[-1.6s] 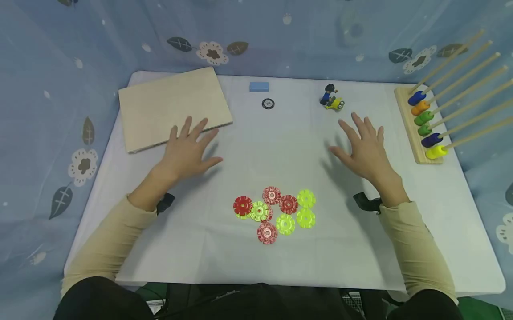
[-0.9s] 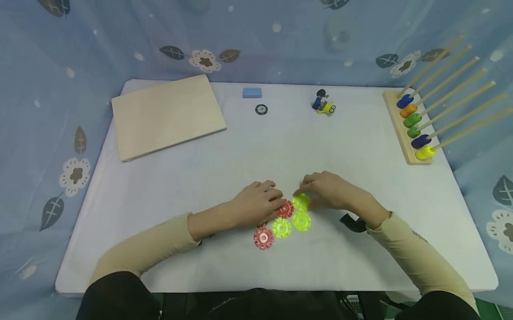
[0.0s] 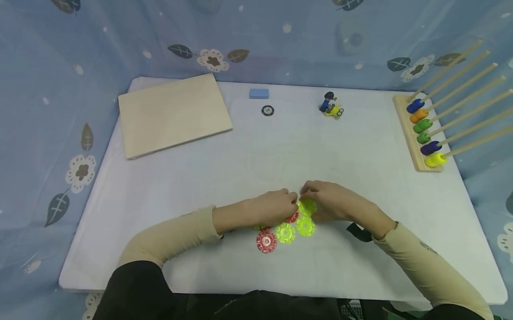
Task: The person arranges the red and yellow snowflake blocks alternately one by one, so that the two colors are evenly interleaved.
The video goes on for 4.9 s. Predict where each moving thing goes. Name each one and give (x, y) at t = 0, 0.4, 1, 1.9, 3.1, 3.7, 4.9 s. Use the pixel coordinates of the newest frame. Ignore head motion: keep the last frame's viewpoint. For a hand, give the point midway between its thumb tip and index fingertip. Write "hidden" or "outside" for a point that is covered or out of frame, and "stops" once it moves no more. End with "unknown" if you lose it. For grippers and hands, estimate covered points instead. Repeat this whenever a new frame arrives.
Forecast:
red snowflake block: (292, 214) (292, 218) (249, 179) (220, 165) stops
yellow snowflake block: (307, 206) (311, 206) (313, 194) (272, 163) (237, 163) stops
left hand: (293, 214) (292, 217) (250, 181) (219, 167) (221, 168) (221, 166) (220, 164)
right hand: (309, 211) (311, 210) (312, 199) (270, 166) (248, 162) (297, 195) (280, 220)

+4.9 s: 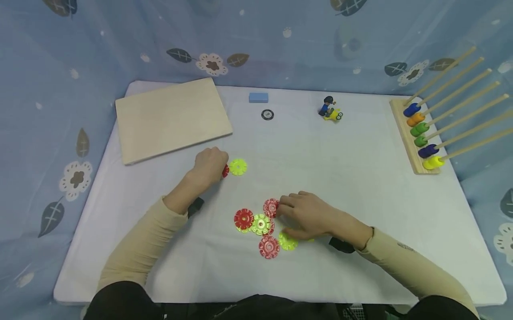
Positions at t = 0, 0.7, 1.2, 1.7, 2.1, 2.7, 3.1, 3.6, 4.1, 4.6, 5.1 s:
red snowflake block: (272, 208) (276, 207) (281, 207) (280, 184) (265, 166) (257, 167) stops
right hand: (282, 224) (277, 211) (284, 210) (281, 184) (267, 166) (258, 168) (258, 170) (286, 187) (305, 229) stops

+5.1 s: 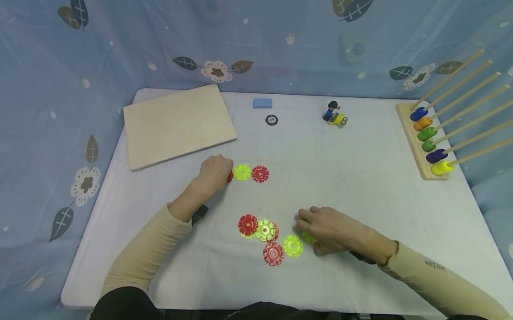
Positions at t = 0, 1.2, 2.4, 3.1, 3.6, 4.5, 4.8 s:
yellow snowflake block: (309, 236) (278, 173) stops
red snowflake block: (273, 254) (273, 254) (273, 254) (273, 254) (273, 255) (278, 238) (289, 207)
right hand: (311, 236) (275, 176) (278, 190) (281, 219) (272, 253) (277, 244) (286, 214)

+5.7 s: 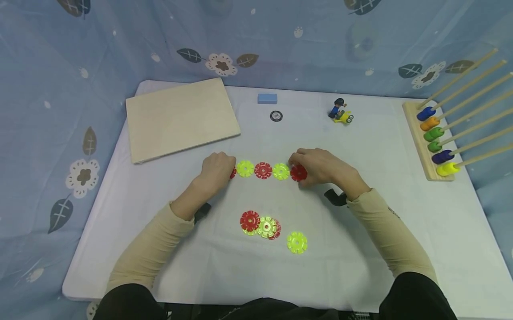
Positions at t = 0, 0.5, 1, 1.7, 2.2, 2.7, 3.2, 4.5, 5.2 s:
yellow snowflake block: (297, 243) (297, 243) (297, 243) (296, 246) (295, 248) (301, 226) (319, 184) (315, 174) (317, 175)
right hand: (296, 177) (298, 179) (297, 210) (293, 251) (292, 250) (298, 232) (316, 188) (310, 177) (278, 207)

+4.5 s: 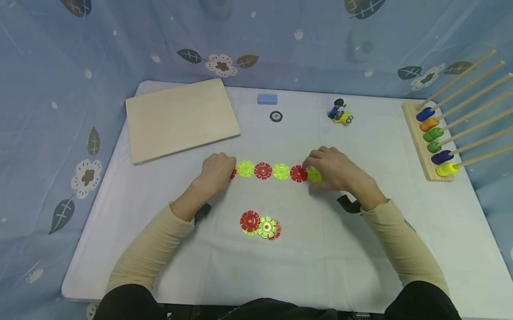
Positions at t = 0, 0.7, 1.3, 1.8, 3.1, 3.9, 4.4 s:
red snowflake block: (250, 221) (250, 221) (250, 223) (248, 222) (286, 192) (335, 174) (335, 176)
right hand: (310, 178) (278, 207) (251, 226) (250, 226) (285, 195) (336, 177) (336, 180)

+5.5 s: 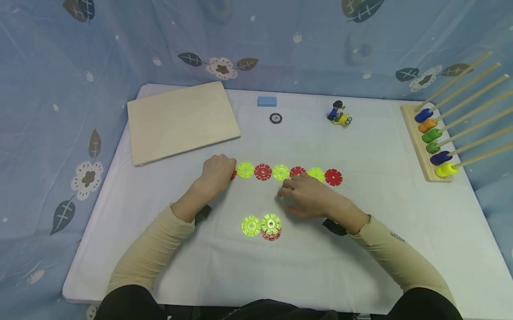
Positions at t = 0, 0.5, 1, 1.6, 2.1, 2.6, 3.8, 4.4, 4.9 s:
yellow snowflake block: (251, 226) (250, 228) (248, 231) (262, 213) (301, 187) (350, 177) (354, 179) stops
right hand: (285, 206) (251, 228) (250, 229) (261, 217) (301, 191) (347, 181) (353, 182) (349, 179) (294, 205)

